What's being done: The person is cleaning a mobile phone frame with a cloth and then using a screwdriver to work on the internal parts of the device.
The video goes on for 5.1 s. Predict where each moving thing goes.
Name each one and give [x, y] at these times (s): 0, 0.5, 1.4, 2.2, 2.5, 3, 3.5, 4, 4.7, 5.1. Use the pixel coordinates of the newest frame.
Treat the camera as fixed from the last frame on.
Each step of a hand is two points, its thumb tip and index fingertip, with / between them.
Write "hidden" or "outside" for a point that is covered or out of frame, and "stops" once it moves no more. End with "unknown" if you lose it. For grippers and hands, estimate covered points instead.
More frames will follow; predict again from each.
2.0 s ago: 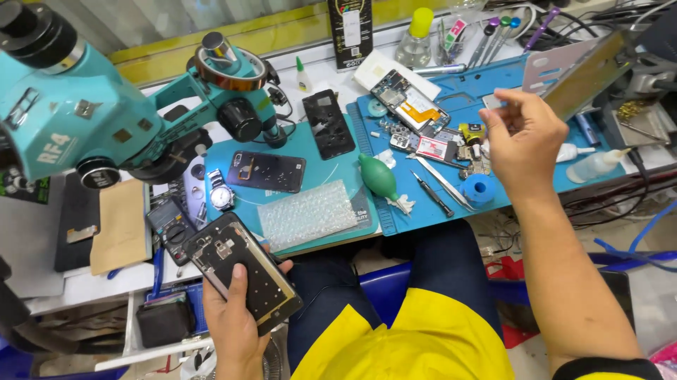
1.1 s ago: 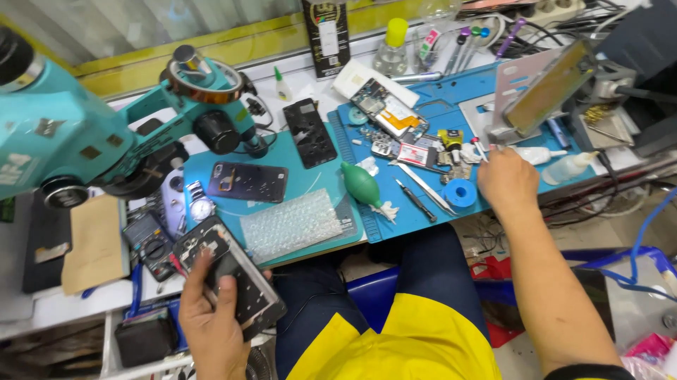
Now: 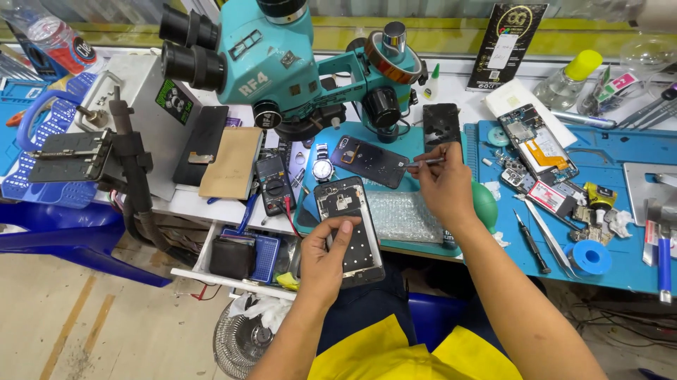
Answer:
black opened phone frame: [350, 232] [416, 205] [456, 210] [476, 220] [479, 227] [480, 228] [480, 229] [475, 245] [472, 251] [472, 251]
silver screwdriver with red cap: [425, 163] [493, 190] [554, 222] [564, 228] [563, 229] [556, 226] [553, 226] [551, 234] [550, 243] [552, 246]
left hand: [346, 220]/[358, 218] [418, 195]/[422, 186] [481, 218]/[478, 212] [504, 237]/[477, 172] [505, 243]/[471, 169] [507, 244]/[472, 170] [500, 235]/[469, 168] [486, 230]/[475, 204] [481, 234]/[467, 213] [480, 234]/[467, 213]
right hand: [423, 165]/[433, 157] [496, 190]/[522, 186] [550, 217]/[590, 217] [559, 226]/[602, 220] [546, 227]/[594, 230] [542, 220]/[580, 228] [539, 221]/[576, 226] [540, 232]/[579, 232] [533, 242]/[574, 238] [540, 244]/[583, 240]

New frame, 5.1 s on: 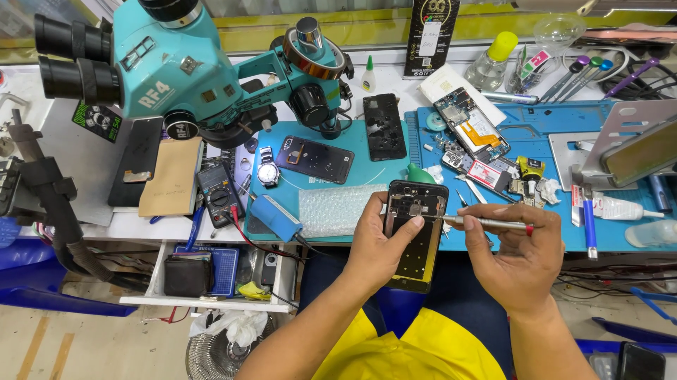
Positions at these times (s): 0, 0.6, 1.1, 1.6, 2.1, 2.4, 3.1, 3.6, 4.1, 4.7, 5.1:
black opened phone frame: [414, 236] [411, 231] [384, 203] [257, 300] [378, 196] [386, 199] [382, 208] [380, 196] stops
silver screwdriver with red cap: [479, 223] [464, 226] [392, 174] [393, 168] [395, 161] [390, 159] [353, 143] [393, 140] [415, 163] [419, 168] [422, 168]
left hand: [419, 219]/[407, 201] [418, 217]/[403, 200] [380, 193]/[383, 181] [242, 278]/[232, 262] [372, 179]/[371, 167] [380, 183]/[378, 166] [375, 180]/[355, 152] [373, 179]/[371, 157] [371, 172]/[382, 173] [381, 176]/[382, 181] [385, 176]/[387, 182]
right hand: [469, 222]/[503, 213] [451, 229]/[465, 216] [384, 176]/[394, 159] [216, 255]/[205, 246] [376, 162]/[375, 140] [389, 163]/[377, 139] [346, 147]/[353, 143] [396, 136]/[413, 131] [420, 157]/[438, 154] [420, 165]/[437, 158] [424, 164]/[441, 157]

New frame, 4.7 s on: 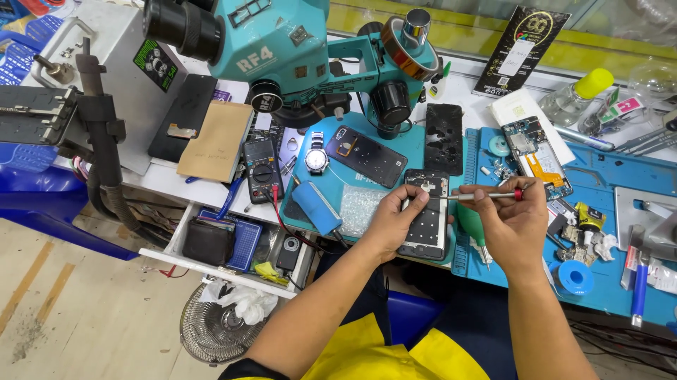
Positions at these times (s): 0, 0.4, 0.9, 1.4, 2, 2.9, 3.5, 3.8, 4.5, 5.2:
silver screwdriver with red cap: [478, 196] [483, 197] [487, 197] [481, 197] [463, 189] [486, 198] [470, 194] [465, 193] [470, 189] [484, 180]
left hand: [436, 196]/[435, 200] [443, 198]/[441, 204] [451, 203]/[448, 205] [451, 211]/[446, 192] [431, 211]/[409, 154] [429, 210]/[402, 159] [436, 215]/[432, 191] [437, 209]/[434, 191] [437, 208]/[441, 191] [438, 212]/[441, 195]
right hand: [480, 193]/[502, 191] [486, 194]/[506, 191] [481, 197]/[504, 190] [473, 196]/[497, 184] [449, 188]/[464, 180] [482, 194]/[499, 186] [477, 190]/[486, 160] [480, 188]/[480, 154] [477, 187]/[490, 145] [484, 178]/[502, 167]

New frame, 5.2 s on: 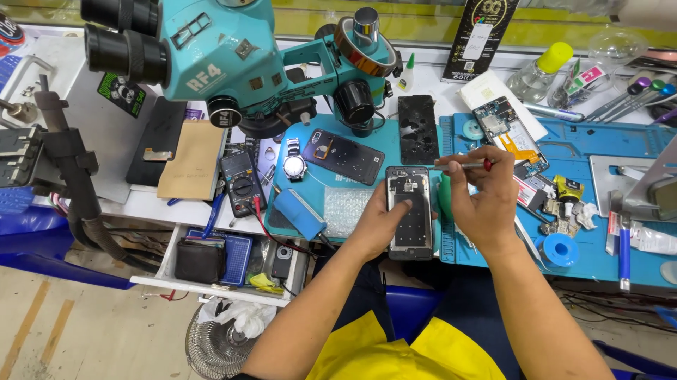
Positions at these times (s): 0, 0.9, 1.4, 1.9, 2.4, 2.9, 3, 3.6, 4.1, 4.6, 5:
black opened phone frame: [409, 213] [410, 221] [408, 210] [414, 212] [420, 211] [458, 236] [461, 243] [456, 238] [454, 237] [463, 244] [459, 243]
silver screwdriver with red cap: [453, 167] [398, 145] [451, 175] [476, 187] [508, 203] [549, 224] [541, 235] [534, 231] [540, 231] [537, 216] [533, 213]
green rubber air blower: [446, 198] [446, 198] [446, 198] [461, 195] [570, 141] [582, 162] stops
left hand: [415, 204]/[416, 186] [405, 203]/[388, 163] [400, 180]/[412, 178] [425, 191]/[429, 200] [421, 185]/[426, 193] [452, 213]/[458, 227] [455, 218]/[462, 232] [460, 220]/[464, 229] [466, 224]/[475, 211] [484, 242]/[458, 173] [475, 237]/[450, 171]
right hand: [453, 165]/[468, 152] [386, 147]/[399, 143] [449, 171]/[473, 170] [448, 201]/[469, 180] [553, 152]/[583, 144] [571, 211]/[582, 205] [557, 228]/[579, 229] [549, 221]/[574, 225] [523, 227]/[573, 220] [515, 205]/[553, 210] [511, 203]/[549, 208]

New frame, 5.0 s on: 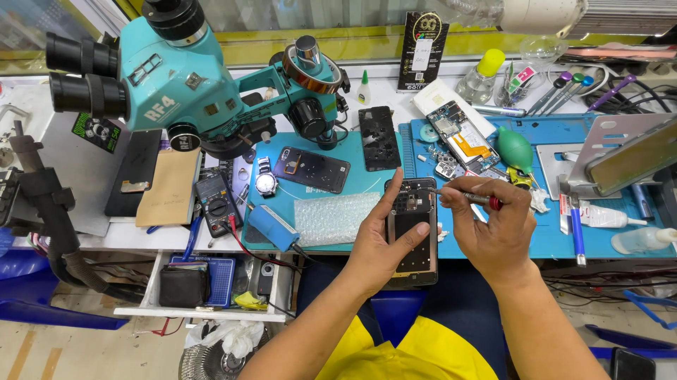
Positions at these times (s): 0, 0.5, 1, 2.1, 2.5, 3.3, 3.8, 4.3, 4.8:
black opened phone frame: [410, 232] [409, 235] [413, 241] [351, 236] [309, 232] [365, 221] [379, 218] stops
silver screwdriver with red cap: [465, 196] [444, 197] [448, 191] [413, 174] [357, 164] [421, 189] [430, 199] [435, 201] [443, 205]
left hand: [422, 224]/[396, 169] [419, 227]/[386, 169] [417, 232]/[413, 204] [352, 227]/[343, 210] [308, 218]/[255, 193] [365, 203]/[371, 195] [378, 197]/[387, 201] [381, 196]/[388, 205] [390, 203]/[391, 201]
right hand: [447, 190]/[477, 190] [445, 197]/[440, 160] [441, 188]/[456, 176] [414, 173]/[425, 170] [356, 163]/[366, 161] [425, 187]/[446, 186] [436, 196]/[458, 197] [439, 198]/[462, 199] [448, 198]/[471, 200]

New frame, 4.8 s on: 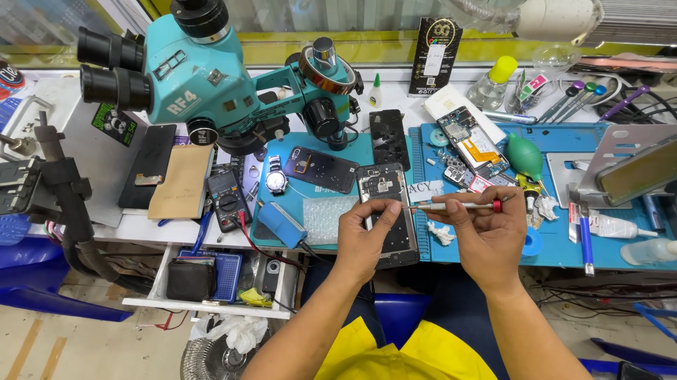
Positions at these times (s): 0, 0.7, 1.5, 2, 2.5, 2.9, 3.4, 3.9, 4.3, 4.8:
black opened phone frame: [387, 214] [397, 222] [383, 219] [381, 219] [383, 225] [381, 220] [311, 218] [313, 218] [379, 202] [384, 204]
silver screwdriver with red cap: [451, 207] [467, 194] [425, 168] [416, 170] [417, 174] [410, 169] [378, 165] [380, 165] [442, 172] [429, 183]
left hand: [398, 204]/[399, 202] [400, 225]/[374, 168] [391, 216]/[380, 192] [399, 229]/[341, 166] [401, 225]/[393, 200] [384, 206]/[364, 171] [268, 202]/[279, 193] [281, 199]/[300, 208] [383, 182]/[385, 178] [384, 189]/[385, 189]
right hand: [456, 200]/[479, 203] [461, 188]/[483, 197] [420, 168]/[437, 139] [414, 165]/[416, 143] [409, 168]/[409, 154] [410, 169]/[412, 136] [374, 163]/[385, 161] [378, 162]/[389, 160] [450, 163]/[465, 165] [435, 176]/[453, 176]

